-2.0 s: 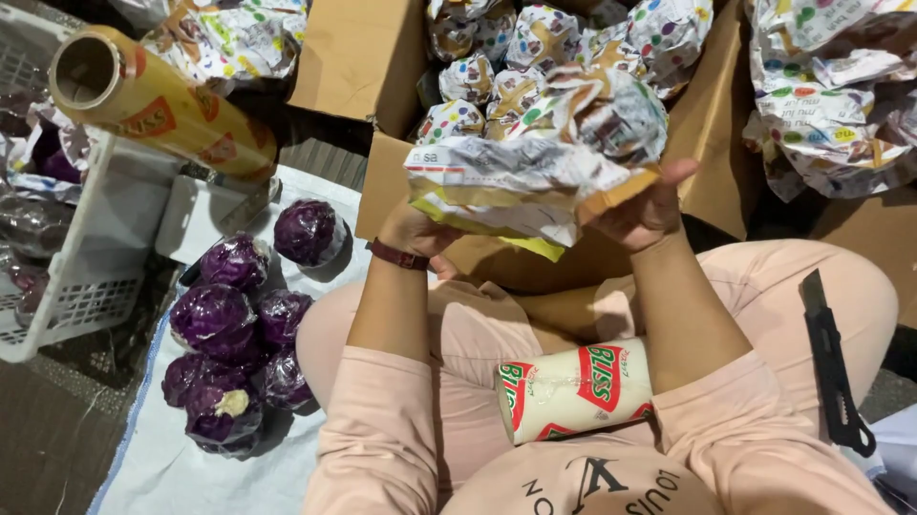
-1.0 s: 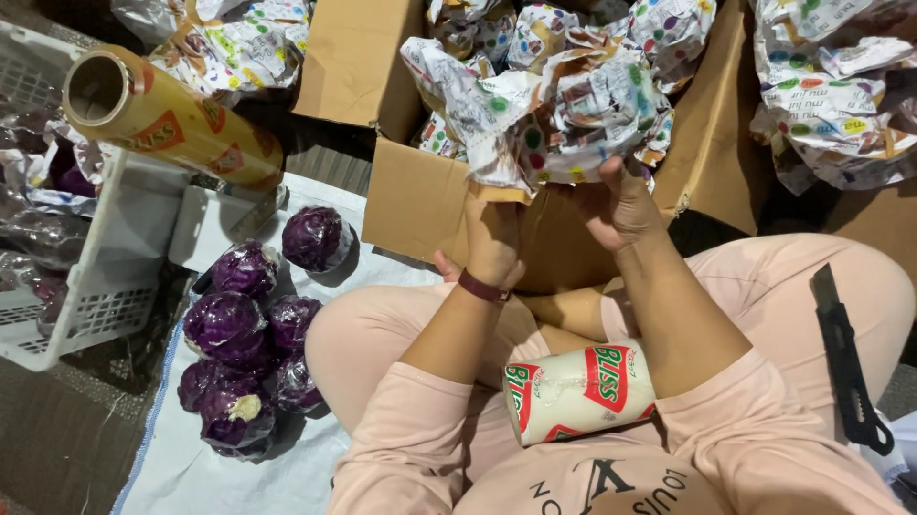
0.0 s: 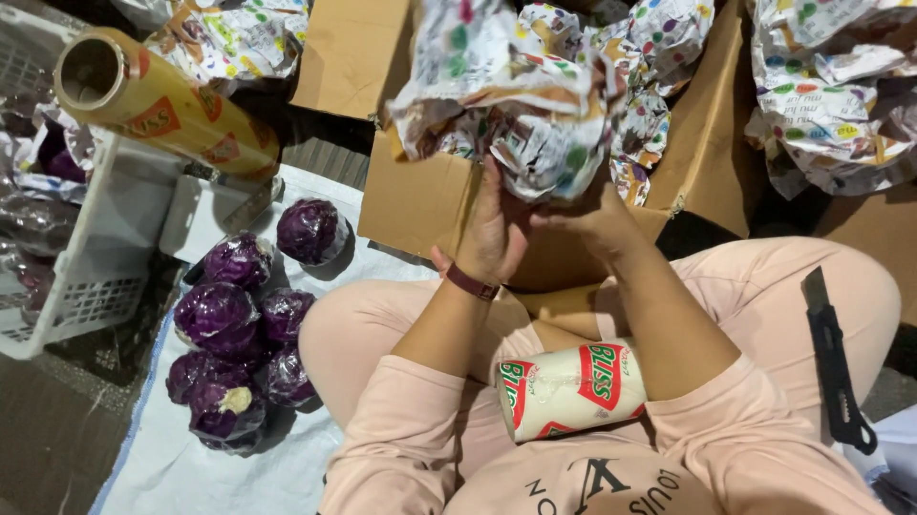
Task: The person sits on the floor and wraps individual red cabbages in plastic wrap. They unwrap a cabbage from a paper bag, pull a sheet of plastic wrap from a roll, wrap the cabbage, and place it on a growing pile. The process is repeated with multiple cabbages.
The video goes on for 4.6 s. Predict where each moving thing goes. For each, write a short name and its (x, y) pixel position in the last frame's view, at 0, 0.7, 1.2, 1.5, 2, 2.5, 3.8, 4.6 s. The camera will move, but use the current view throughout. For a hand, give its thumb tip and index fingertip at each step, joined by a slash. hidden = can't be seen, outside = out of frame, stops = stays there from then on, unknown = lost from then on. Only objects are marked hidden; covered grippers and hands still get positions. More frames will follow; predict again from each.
red cabbage: hidden hidden (564, 176) (522, 147) (524, 143) (478, 134) (567, 170) (588, 142)
polka-dot paper bag: (513, 100) (583, 140) (552, 153) (523, 132) (536, 135) (488, 134) (528, 147) (500, 146)
left hand: (491, 149)/(527, 135) (524, 175)/(561, 190) (505, 179)/(547, 184) (499, 178)/(538, 181) (493, 183)/(522, 185) (462, 173)/(483, 173) (502, 165)/(505, 153) (467, 148)/(464, 154)
right hand: (535, 234)/(556, 156) (635, 124)/(637, 132) (596, 138)/(594, 150) (656, 119)/(654, 107) (600, 150)/(601, 146) (570, 182)/(573, 183) (607, 173)/(584, 132) (619, 149)/(597, 142)

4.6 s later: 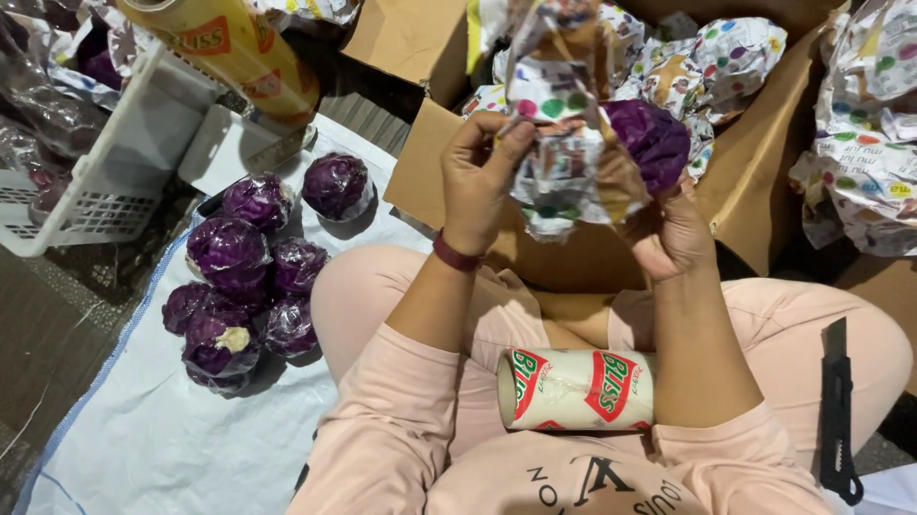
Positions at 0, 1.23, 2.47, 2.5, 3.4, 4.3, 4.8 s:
red cabbage: (640, 146) (817, 163) hidden hidden (755, 306) (719, 325) (684, 303)
white Bliss plastic wrap roll: (576, 389) (576, 389) (613, 397) (613, 396) (597, 385) (653, 447) (627, 418)
left hand: (528, 124)/(523, 129) (594, 274)/(592, 230) (600, 430)/(601, 376) (601, 424)/(597, 380) (637, 413)/(624, 409) (772, 501)/outside outside/(747, 511)
right hand: (671, 158)/(648, 148) (854, 221)/(793, 157) (908, 311)/(857, 269) (908, 311)/(857, 269) (813, 341)/(735, 286) (779, 354)/(712, 311) (741, 321)/(701, 301)

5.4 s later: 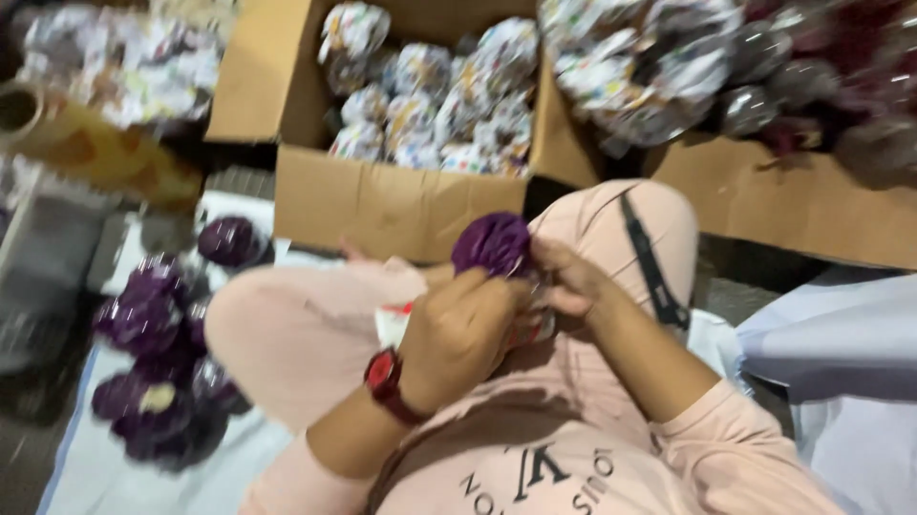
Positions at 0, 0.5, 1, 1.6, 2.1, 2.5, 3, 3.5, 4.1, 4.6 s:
red cabbage: (494, 249) (495, 246) (485, 306) (485, 312) (484, 314) (484, 316) (493, 324) (493, 324) (495, 328) (490, 344)
left hand: (527, 295)/(525, 301) (537, 301)/(533, 312) (488, 233)/(472, 226) (473, 231)/(466, 238) (465, 234)/(461, 241) (470, 237)/(464, 244) (476, 256)/(475, 252) (469, 260)/(474, 255) (470, 263)/(474, 256) (450, 272)/(442, 279)
right hand: (529, 245)/(513, 250) (531, 235)/(512, 240) (494, 292)/(470, 263) (513, 253)/(490, 261) (513, 267)/(503, 269) (502, 280)/(500, 280) (552, 228)/(555, 235) (549, 204)/(549, 207) (544, 203)/(539, 199) (447, 282)/(453, 282)

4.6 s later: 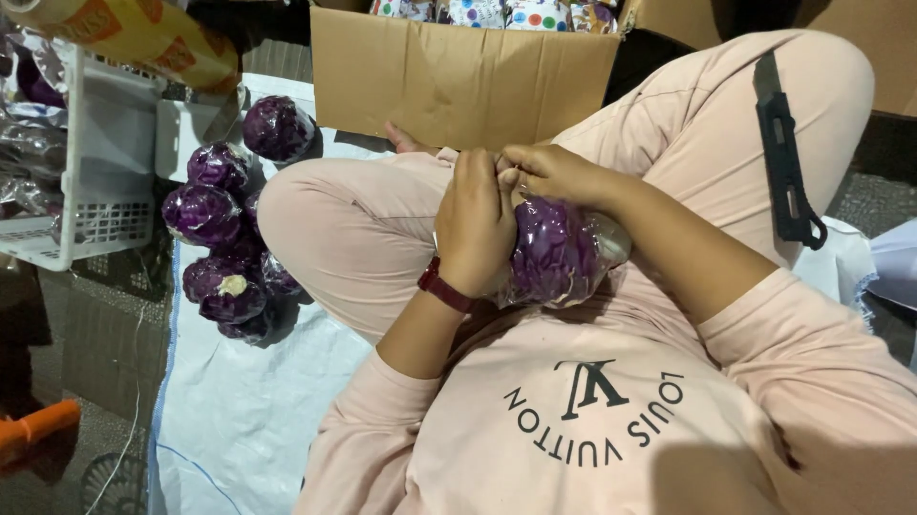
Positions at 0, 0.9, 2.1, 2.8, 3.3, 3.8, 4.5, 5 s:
red cabbage: (550, 250) (559, 256) (555, 233) (558, 232) (557, 228) (557, 226) (551, 251) (559, 228)
left hand: (508, 168)/(498, 176) (597, 310)/(582, 229) (504, 199)/(506, 221) (502, 180)/(513, 188) (480, 120)/(484, 138) (567, 113)/(561, 122) (579, 202)/(599, 190) (523, 160)/(515, 172)
right hand: (504, 178)/(511, 177) (511, 210)/(512, 201) (578, 200)/(539, 176) (578, 194)/(543, 171) (571, 189)/(543, 176) (576, 186)/(565, 146) (578, 214)/(539, 201) (561, 259)/(547, 174)

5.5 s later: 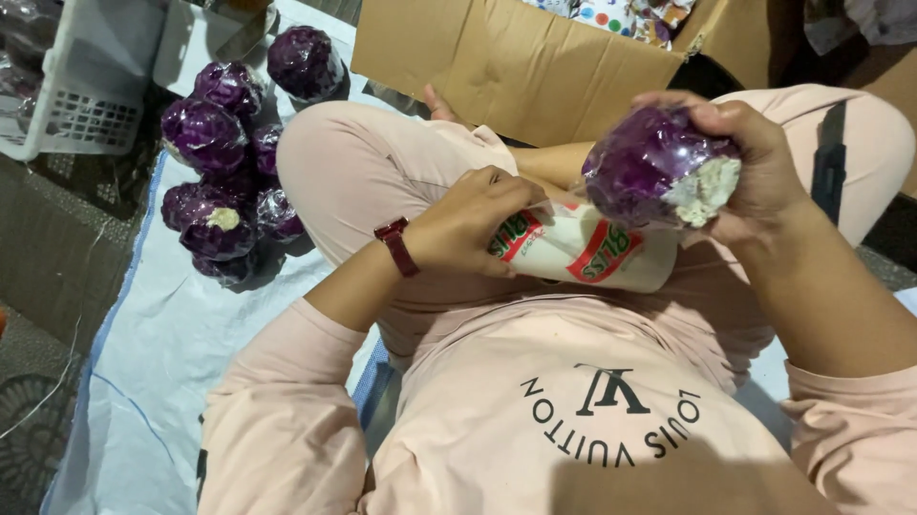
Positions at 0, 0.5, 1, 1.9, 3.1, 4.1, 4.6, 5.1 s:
red cabbage: (659, 167) (662, 173) (654, 174) (654, 192) (608, 142) (571, 93) (551, 95) (524, 94)
white Bliss plastic wrap roll: (580, 243) (587, 220) stops
black utility knife: (830, 160) (830, 160) (830, 160) (830, 160) hidden (756, 257) (738, 224) outside
left hand: (511, 272)/(544, 216) (579, 191)/(579, 203) (582, 162)/(585, 177) (580, 123)/(579, 139) (610, 193)/(588, 88) (606, 135)/(527, 43) (583, 132)/(503, 49) (518, 96)/(516, 57)
right hand: (703, 121)/(645, 106) (702, 107)/(648, 128) (693, 112)/(634, 127) (697, 141)/(622, 141) (779, 150)/(822, 98) (674, 260)/(671, 228) (673, 233)/(672, 190) (904, 177)/outside

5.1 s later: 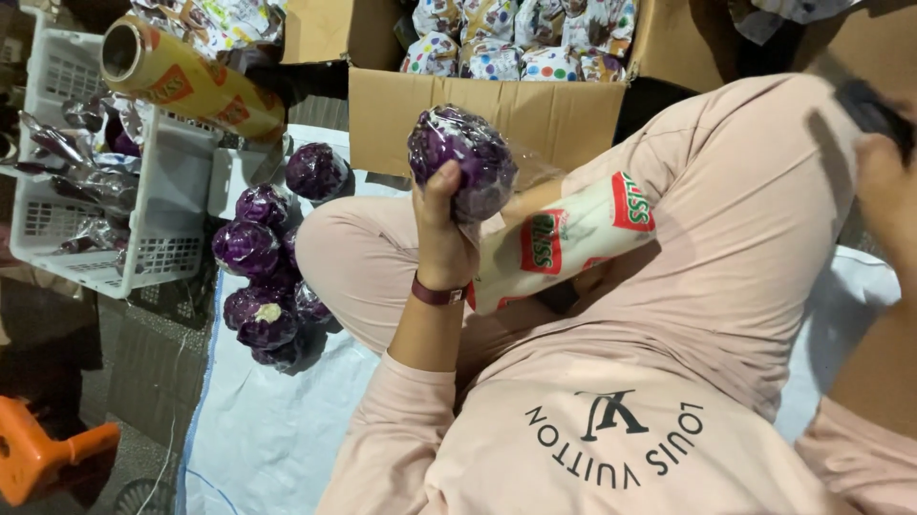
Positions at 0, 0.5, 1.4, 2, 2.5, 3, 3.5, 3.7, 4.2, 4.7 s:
red cabbage: (461, 162) (466, 157) (460, 56) (495, 120) (495, 130) (504, 144) (441, 114) (450, 112) (522, 98) (500, 127)
black utility knife: (874, 114) (851, 180) hidden hidden hidden hidden hidden hidden hidden hidden
left hand: (451, 167)/(452, 134) (445, 151)/(430, 140) (426, 83)/(459, 31) (508, 153)/(455, 82) (518, 178)/(449, 96) (510, 196)/(461, 98) (420, 114)/(469, 71) (394, 119)/(457, 81) (469, 143)/(472, 91) (504, 172)/(486, 82)
right hand: (870, 136)/(881, 97) (614, 203)/(625, 165) (619, 143)/(603, 123) (531, 142)/(558, 116) (587, 35)/(586, 61) (525, 73)/(531, 91) (542, 69)/(551, 57) (528, 98)/(551, 56) (522, 158)/(548, 94) (514, 189)/(529, 73)

